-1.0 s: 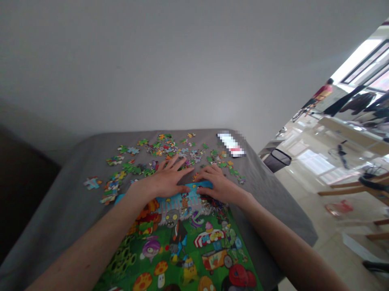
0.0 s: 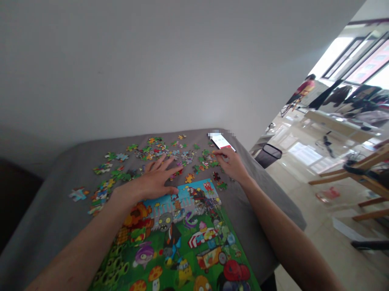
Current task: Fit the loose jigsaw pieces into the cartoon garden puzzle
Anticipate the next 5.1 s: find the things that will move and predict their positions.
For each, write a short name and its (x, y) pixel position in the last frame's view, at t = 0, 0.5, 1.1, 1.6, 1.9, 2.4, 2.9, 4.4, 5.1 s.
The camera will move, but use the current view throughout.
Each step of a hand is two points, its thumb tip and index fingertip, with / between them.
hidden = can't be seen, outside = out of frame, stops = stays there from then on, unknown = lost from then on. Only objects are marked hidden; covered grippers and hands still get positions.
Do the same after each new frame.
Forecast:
orange jigsaw piece: (190, 178) (190, 178) (190, 178) (190, 178) (190, 177) (171, 162) (135, 215) stops
left hand: (177, 191)/(181, 168) (181, 190)/(186, 171) (182, 190)/(185, 170) (176, 189)/(194, 181) (171, 189)/(196, 184) (175, 166)/(183, 162) (136, 225)/(145, 210) (137, 219)/(146, 205) (133, 215)/(149, 198)
right hand: (217, 155)/(211, 155) (211, 161)/(205, 161) (206, 172)/(202, 168) (203, 171)/(199, 166) (204, 171)/(200, 168) stops

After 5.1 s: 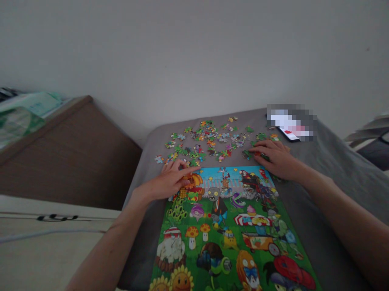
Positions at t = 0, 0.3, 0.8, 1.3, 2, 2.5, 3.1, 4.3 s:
green and white jigsaw piece: (196, 162) (196, 162) (196, 162) (196, 162) (196, 162) (194, 164) (211, 220) (183, 279)
left hand: (188, 179)/(200, 170) (186, 168)/(189, 157) (178, 160)/(177, 151) (188, 173)/(183, 153) (196, 164)/(191, 161) (197, 163)/(193, 161) (214, 236)/(218, 231) (191, 277)/(193, 286)

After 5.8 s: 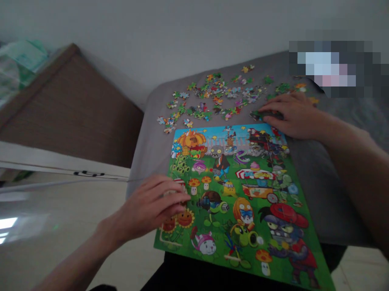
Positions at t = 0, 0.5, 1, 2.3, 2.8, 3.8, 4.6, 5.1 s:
green and white jigsaw piece: (181, 203) (175, 207) hidden hidden hidden (169, 198) (168, 201) (167, 202)
left hand: (186, 209)/(191, 201) (187, 232)/(201, 210) (187, 229)/(197, 211) (181, 228)/(194, 213) (174, 223)/(190, 203) (154, 216)/(171, 202) (151, 225)/(168, 215) (151, 230)/(169, 216)

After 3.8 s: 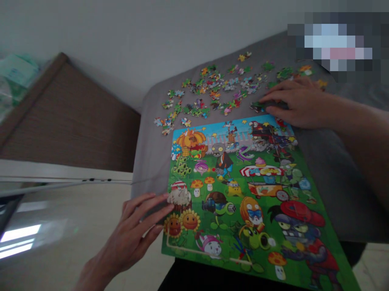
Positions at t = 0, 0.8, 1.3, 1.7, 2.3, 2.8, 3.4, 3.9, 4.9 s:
green and white jigsaw piece: (172, 203) (171, 204) (171, 206) (171, 206) hidden hidden hidden (180, 189) (179, 188)
left hand: (158, 222)/(174, 207) (156, 231)/(173, 220) (157, 236)/(174, 221) (157, 241)/(173, 224) (176, 230)/(192, 204) (186, 222)/(201, 197) (186, 222)/(200, 198) (176, 212)/(186, 189) (175, 210)/(183, 187)

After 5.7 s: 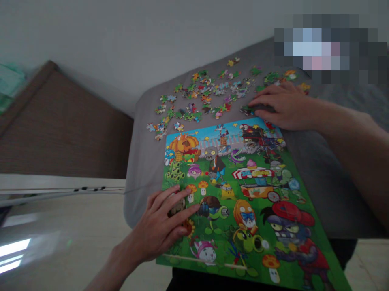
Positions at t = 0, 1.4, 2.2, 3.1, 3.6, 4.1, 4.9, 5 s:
green jigsaw piece: (185, 116) (185, 116) (182, 119) (177, 172) (181, 178) (179, 180) (177, 177) (177, 176)
left hand: (185, 227)/(199, 204) (170, 124)/(174, 116) (186, 119)/(184, 117) (184, 172)/(183, 175) (190, 180)/(191, 180) (192, 188)/(191, 183) (188, 185)/(177, 172) (187, 181)/(172, 176)
right hand: (254, 111)/(247, 108) (249, 107)/(240, 103) (243, 113)/(236, 115) stops

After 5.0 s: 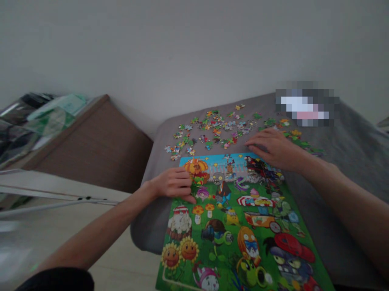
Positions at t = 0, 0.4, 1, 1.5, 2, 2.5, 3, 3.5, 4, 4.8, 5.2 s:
light blue jigsaw piece: (188, 128) (188, 128) (188, 128) (188, 128) (188, 128) (188, 128) (188, 128) (188, 128) (186, 123) (217, 157) (203, 156)
left hand: (196, 201)/(183, 194) (198, 194)/(187, 194) (182, 208)/(185, 175) (182, 187)/(182, 161) (170, 132)/(172, 134) (176, 145)/(173, 147) (178, 142)/(176, 143) (177, 145)/(179, 140) (185, 127)/(185, 123) (215, 158)/(221, 158) (200, 160)/(210, 151)
right hand: (249, 146)/(244, 148) (250, 147)/(244, 149) (251, 148)/(244, 149) (251, 146)/(245, 148) (254, 146)/(247, 147) stops

